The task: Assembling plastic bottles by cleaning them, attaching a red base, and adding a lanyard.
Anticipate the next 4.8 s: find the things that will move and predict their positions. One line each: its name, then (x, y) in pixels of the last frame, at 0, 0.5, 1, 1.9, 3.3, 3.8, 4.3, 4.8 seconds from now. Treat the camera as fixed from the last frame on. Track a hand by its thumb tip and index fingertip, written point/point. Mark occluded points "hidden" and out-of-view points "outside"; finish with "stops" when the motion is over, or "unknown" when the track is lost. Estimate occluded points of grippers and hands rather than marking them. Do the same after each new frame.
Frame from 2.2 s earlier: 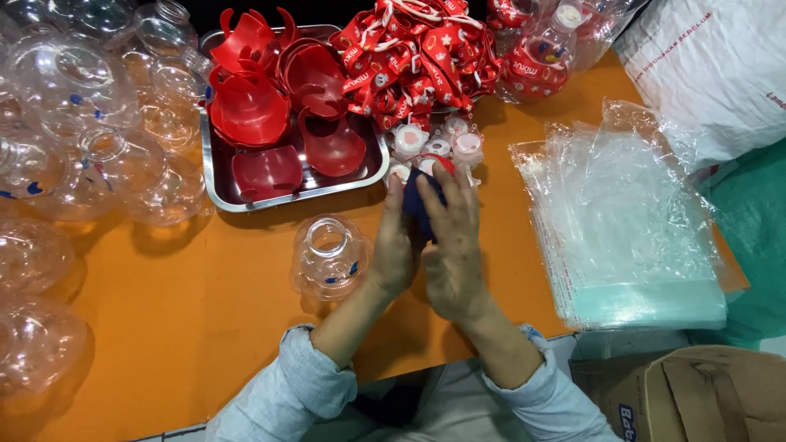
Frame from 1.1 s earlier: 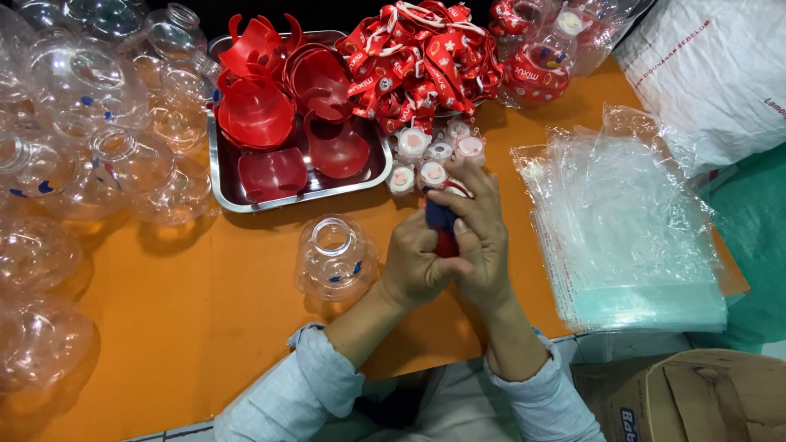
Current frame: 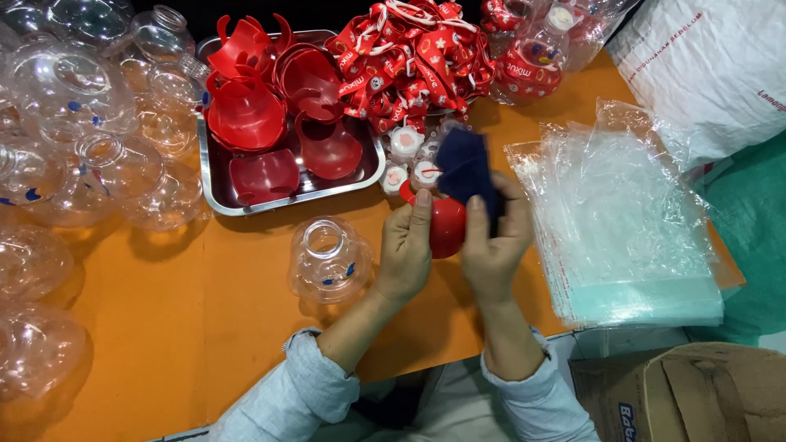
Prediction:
red plastic bottle base: (443, 226) (417, 230) (419, 209) (446, 206) (444, 239) (435, 250) (439, 238) (421, 215)
navy blue cloth: (467, 176) (425, 191) (453, 198) (485, 207) (462, 209) (441, 216) (471, 200) (424, 225)
left hand: (424, 198)/(457, 224) (391, 196)/(425, 206) (411, 194)/(445, 187) (449, 203)/(414, 165) (423, 205)/(457, 198) (405, 198)/(444, 210) (412, 188)/(454, 208) (394, 190)/(427, 206)
right hand: (477, 199)/(493, 180) (439, 228)/(431, 185) (436, 220)/(454, 193) (502, 214)/(482, 208) (465, 197)/(461, 201) (440, 218)/(465, 174) (480, 192)/(497, 161) (424, 236)/(418, 227)

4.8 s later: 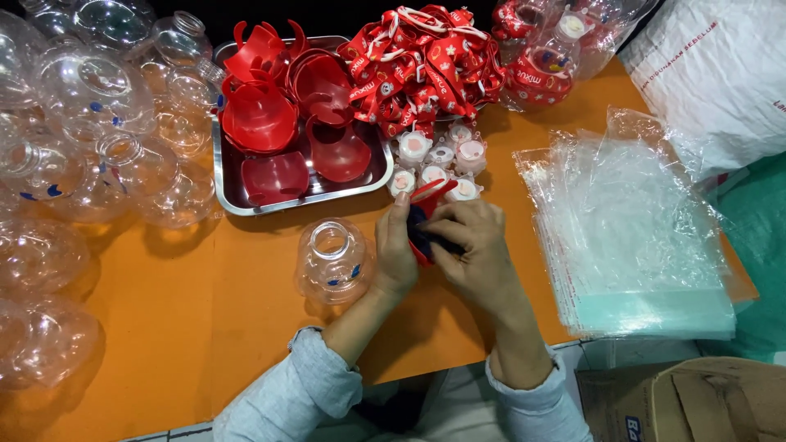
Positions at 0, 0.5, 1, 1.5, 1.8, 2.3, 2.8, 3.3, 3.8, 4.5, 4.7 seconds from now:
red plastic bottle base: (425, 221) (425, 220) (418, 218) (454, 203) (459, 199) (446, 200) (444, 212) (443, 170) (436, 234) (456, 259) (456, 262)
navy blue cloth: (427, 231) (427, 232) (434, 246) (503, 209) (508, 195) (481, 202) (464, 185) (437, 213) (462, 208) (476, 214) (473, 211)
left hand: (399, 195)/(431, 212) (401, 193)/(434, 211) (397, 190)/(441, 188) (423, 187)/(437, 195) (435, 187)/(450, 195) (459, 206)/(476, 216) (438, 222)/(469, 249) (417, 200)/(452, 242) (405, 190)/(442, 235) (450, 219)/(444, 266) (456, 222)/(442, 267)
right hand: (428, 242)/(422, 233) (432, 246)/(419, 229) (403, 281)/(406, 236) (484, 188)/(488, 186) (505, 187)/(492, 188) (484, 214)/(482, 182) (469, 234)/(481, 172) (452, 224)/(465, 181) (467, 200)/(456, 193) (482, 204)/(466, 200) (482, 206)/(470, 190)

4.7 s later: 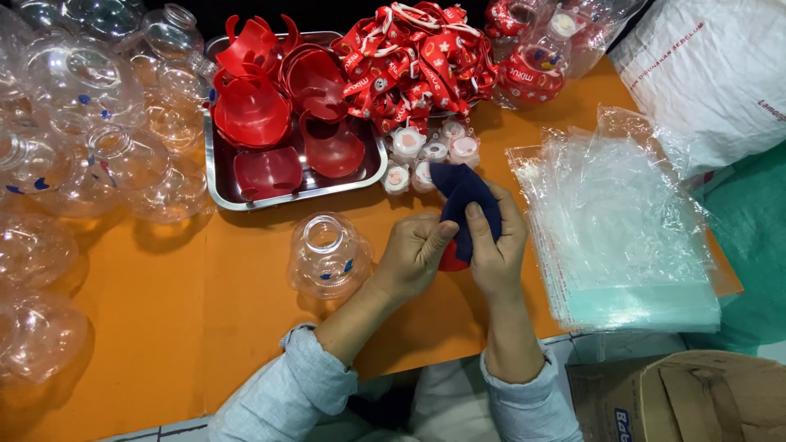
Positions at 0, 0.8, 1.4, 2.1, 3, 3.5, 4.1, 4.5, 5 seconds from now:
red plastic bottle base: (451, 255) (466, 259) (443, 239) (426, 248) (435, 220) (420, 237) (421, 234) (430, 242) (435, 251)
navy blue cloth: (468, 205) (528, 188) (487, 194) (429, 220) (442, 191) (430, 224) (432, 214) (446, 230) (455, 219)
left hand: (451, 216)/(437, 261) (464, 221)/(445, 266) (411, 180)/(443, 209) (403, 185)/(440, 207) (457, 213)/(432, 185) (415, 182)/(458, 199) (412, 182)/(452, 182) (426, 194)/(450, 195) (431, 198)/(465, 200)
right hand: (477, 200)/(466, 185) (526, 188)/(507, 199) (492, 204)/(480, 193) (424, 241)/(421, 217) (457, 204)/(459, 208) (425, 249)/(426, 209) (438, 236)/(441, 194) (438, 242)/(434, 223) (448, 234)/(448, 223)

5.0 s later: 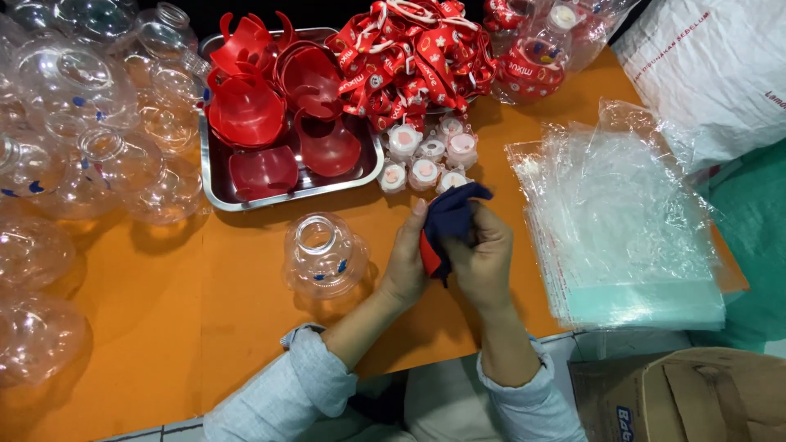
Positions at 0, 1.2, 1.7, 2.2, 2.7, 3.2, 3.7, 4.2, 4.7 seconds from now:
red plastic bottle base: (429, 252) (417, 222) (446, 197) (441, 188) (433, 220) (411, 263) (430, 263) (386, 219) (362, 248)
navy blue cloth: (450, 219) (444, 227) (491, 203) (469, 211) (457, 259) (436, 232) (437, 248) stops
clear plastic bottle: (324, 254) (324, 254) (324, 254) (324, 254) (324, 254) (324, 254) (324, 254) (320, 249) (328, 278)
left hand: (423, 198)/(458, 199) (395, 195)/(420, 202) (423, 184)/(431, 175) (436, 205)/(425, 174) (439, 245)/(418, 191) (425, 301)/(407, 303) (443, 318)/(435, 311) (349, 276)/(294, 227) (333, 320)/(314, 220)
right hand: (442, 234)/(441, 223) (412, 253)/(427, 213) (478, 193)/(482, 179) (467, 235)/(464, 198) (448, 261)/(450, 242) (418, 262)/(448, 198) (456, 261)/(429, 222) (393, 199)/(400, 195) (362, 225)/(359, 227)

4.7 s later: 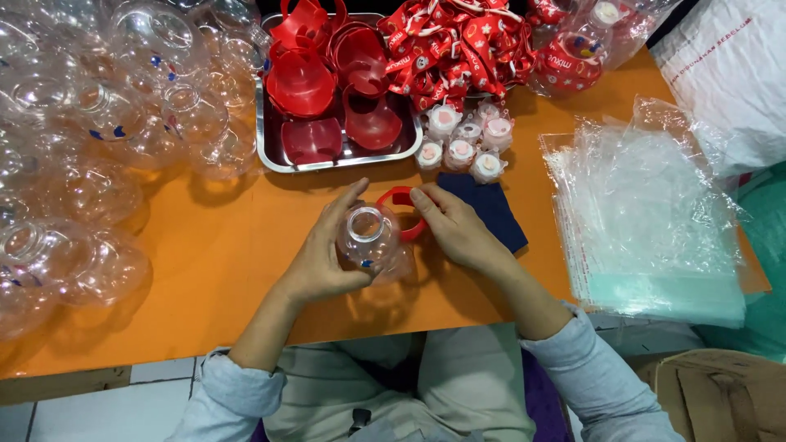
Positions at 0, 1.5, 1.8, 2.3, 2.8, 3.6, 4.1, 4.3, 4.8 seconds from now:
red plastic bottle base: (405, 212) (380, 217) (379, 232) (383, 211) (373, 193) (376, 188) (381, 191) stops
clear plastic bottle: (370, 239) (367, 250) (373, 232) (387, 217) (378, 193) (384, 189) stops
left hand: (375, 276)/(364, 182) (379, 284)/(360, 228) (370, 268)/(354, 182) (387, 257)/(363, 191) (398, 233)/(363, 170) (397, 233)/(364, 163) (401, 241)/(373, 165) (400, 240)/(372, 166) (396, 240)/(364, 172)
right hand: (410, 188)/(403, 195) (372, 297)/(394, 232) (373, 274)/(422, 176) (382, 262)/(387, 194) (366, 239)/(390, 162) (372, 227)/(409, 179) (372, 241)/(405, 175) (369, 240)/(401, 172) (369, 247)/(397, 171)

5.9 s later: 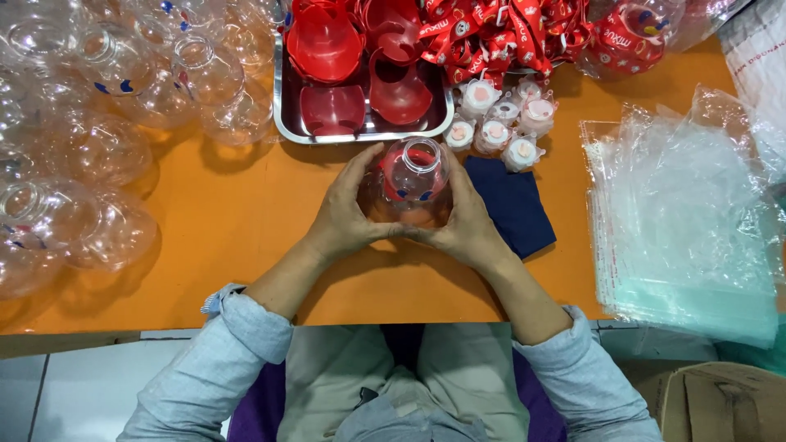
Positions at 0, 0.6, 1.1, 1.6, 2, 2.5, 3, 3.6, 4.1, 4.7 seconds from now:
left hand: (413, 233)/(383, 144) (417, 234)/(392, 148) (419, 231)/(393, 147) (415, 227)/(391, 149) (412, 227)/(387, 147) (415, 226)/(386, 144) (415, 226)/(386, 146) (377, 201)/(376, 148) (412, 81)/(406, 66) (487, 2)/outside
right hand: (390, 229)/(436, 138) (392, 231)/(426, 149) (392, 239)/(426, 148) (392, 234)/(426, 147) (392, 232)/(424, 146) (392, 230)/(429, 141) (391, 231)/(426, 145) (447, 222)/(437, 151) (488, 106)/(491, 91) outside

